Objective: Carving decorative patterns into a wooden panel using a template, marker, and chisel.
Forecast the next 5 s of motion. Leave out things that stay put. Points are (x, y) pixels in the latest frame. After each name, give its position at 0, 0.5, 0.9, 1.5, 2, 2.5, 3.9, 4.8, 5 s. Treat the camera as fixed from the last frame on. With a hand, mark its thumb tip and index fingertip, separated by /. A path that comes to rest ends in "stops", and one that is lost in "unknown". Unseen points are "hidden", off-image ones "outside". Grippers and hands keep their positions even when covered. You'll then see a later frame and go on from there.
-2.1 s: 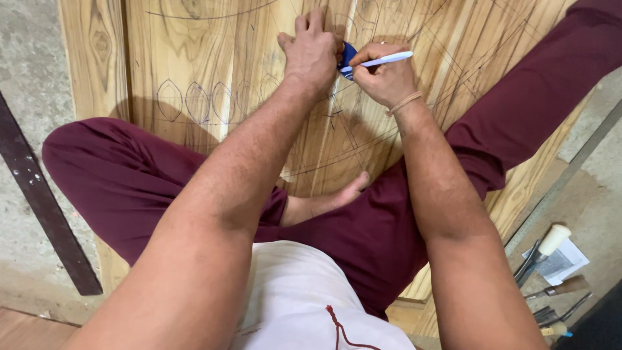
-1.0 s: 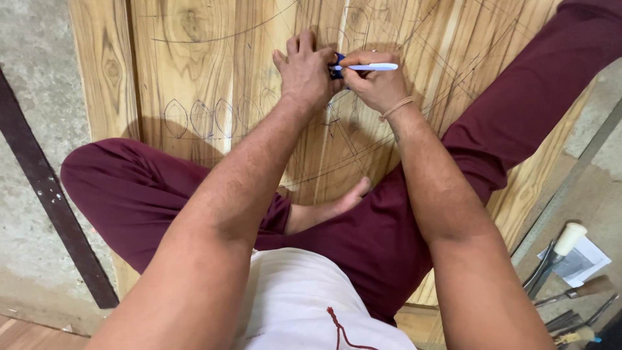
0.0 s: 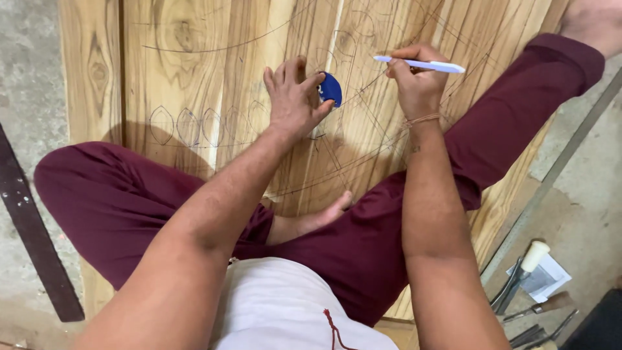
pale lavender marker pen: (419, 64) (414, 63) (413, 62) (409, 63) (408, 63) (402, 64) (402, 63) (390, 65) (371, 62)
blue leaf-shaped template: (329, 89) (342, 80) (342, 76) stops
left hand: (331, 107)/(321, 79) (344, 94)/(334, 71) (345, 87)/(333, 65) (352, 88)/(335, 65) stops
right hand: (395, 58)/(394, 57) (389, 56)/(390, 54) (389, 53)/(389, 52) (385, 56)/(385, 55) (385, 58)/(384, 56) (378, 59)/(380, 59) (379, 59)/(378, 58) (370, 58)/(370, 56) (353, 62)/(353, 55)

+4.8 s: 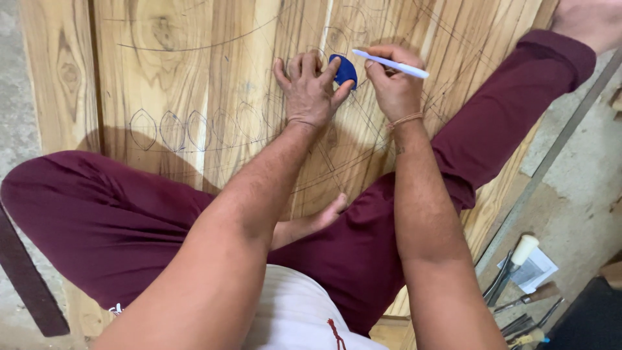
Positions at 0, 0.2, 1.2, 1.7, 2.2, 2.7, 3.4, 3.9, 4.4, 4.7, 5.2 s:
pale lavender marker pen: (391, 64) (370, 60) (364, 60) (373, 71) (371, 78) (376, 79) (380, 72) (375, 68) (349, 79) stops
blue leaf-shaped template: (343, 72) (341, 71) (337, 71) (339, 71) (339, 69) (337, 69) (336, 68) (336, 67) (329, 69) stops
left hand: (350, 87)/(336, 61) (348, 87)/(334, 61) (345, 87)/(331, 62) (345, 87)/(331, 61) (345, 85)/(331, 60) (344, 85)/(330, 59) (343, 84)/(329, 58) (344, 83)/(330, 56) (327, 70)/(330, 57) stops
right hand: (370, 56)/(370, 54) (351, 60)/(351, 52) (348, 60)/(344, 56) (359, 67)/(353, 60) (357, 70)/(353, 64) (360, 74)/(360, 74) (363, 70)/(363, 69) (355, 64)/(353, 63) (336, 70)/(334, 63) stops

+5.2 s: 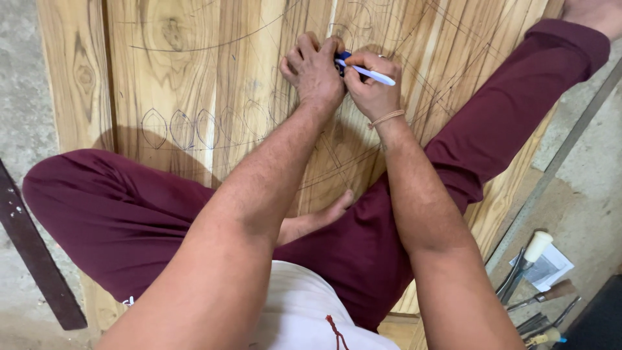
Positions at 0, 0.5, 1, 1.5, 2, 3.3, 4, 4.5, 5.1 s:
pale lavender marker pen: (365, 72) (365, 71) (373, 70) (377, 70) (378, 72) (390, 67) (406, 58) (383, 71) (379, 54)
blue leaf-shaped template: (343, 63) (342, 63) (346, 61) (348, 63) (349, 64) (348, 65) (350, 67) (365, 88) (365, 88)
left hand: (339, 68)/(342, 52) (343, 74)/(341, 49) (354, 83)/(343, 46) (340, 75)/(341, 62) (338, 60)/(338, 55) (335, 62)/(336, 56) (333, 65)/(343, 54) (231, 128)/(231, 126) (260, 189)/(251, 201)
right hand: (350, 66)/(348, 61) (352, 63)/(350, 56) (357, 68)/(355, 67) (359, 69)/(357, 69) (358, 69)/(359, 70) (370, 69)/(375, 73) (385, 53)/(380, 45) (363, 73)/(361, 59) (380, 76)/(376, 40)

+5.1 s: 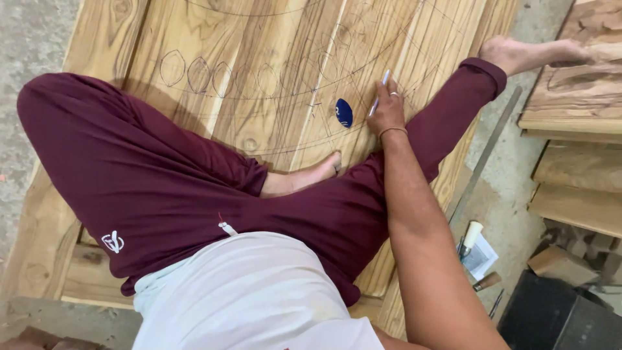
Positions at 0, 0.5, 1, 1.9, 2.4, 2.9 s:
pale lavender marker pen: (379, 93) (419, 107) stops
chisel with cream-white handle: (465, 249) (465, 249) (465, 249) (505, 270) (505, 265) (573, 265)
left hand: (253, 178)/(239, 190) (316, 110)/(286, 119) (363, 154)/(332, 139) unknown
right hand: (377, 109)/(380, 81) (436, 172)/(452, 158) (386, 242)/(409, 229) (486, 302)/(490, 298) (494, 296)/(502, 300) (514, 231)/(521, 231)

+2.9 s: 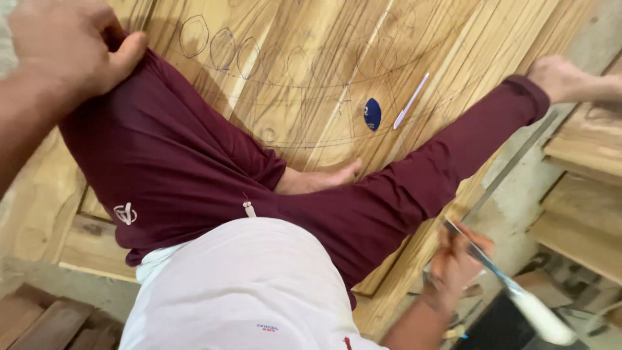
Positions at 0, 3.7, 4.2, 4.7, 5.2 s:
chisel with cream-white handle: (507, 282) (352, 29) (383, 27) (371, 36) (363, 44)
left hand: (135, 44)/(112, 41) (135, 49)/(127, 66) (136, 47)/(119, 64) (131, 46)/(118, 54) (131, 48)/(114, 66)
right hand: (462, 239)/(467, 240) (340, 27)/(334, 21) (360, 32)/(356, 25) (358, 39)/(349, 34) (347, 45)/(343, 39)

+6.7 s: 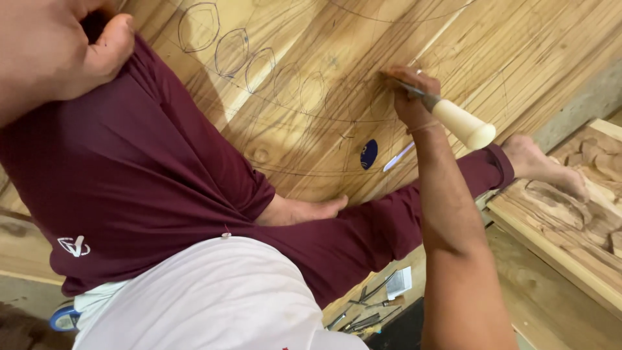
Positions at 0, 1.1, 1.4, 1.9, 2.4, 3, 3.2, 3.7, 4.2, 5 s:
chisel with cream-white handle: (432, 104) (413, 98) (413, 103) (415, 109) (453, 96) (421, 102) (433, 81) (425, 87) (428, 103) (436, 111)
left hand: (116, 30)/(100, 26) (96, 43)/(101, 11) (106, 33)/(103, 8) (111, 27)/(94, 10) (292, 39)/(272, 36) (297, 23)/(269, 18) (298, 22)/(269, 19) (298, 21)/(271, 16) (295, 20)/(266, 8) (289, 21)/(265, 17)
right hand: (393, 77)/(387, 70) (376, 76)/(376, 71) (372, 76)/(372, 72) (384, 80)/(380, 71) (402, 67)/(407, 62) (386, 61)/(392, 74) (394, 47)/(394, 56) (389, 52)/(393, 57) (389, 65)/(394, 66) (394, 74)/(400, 77)

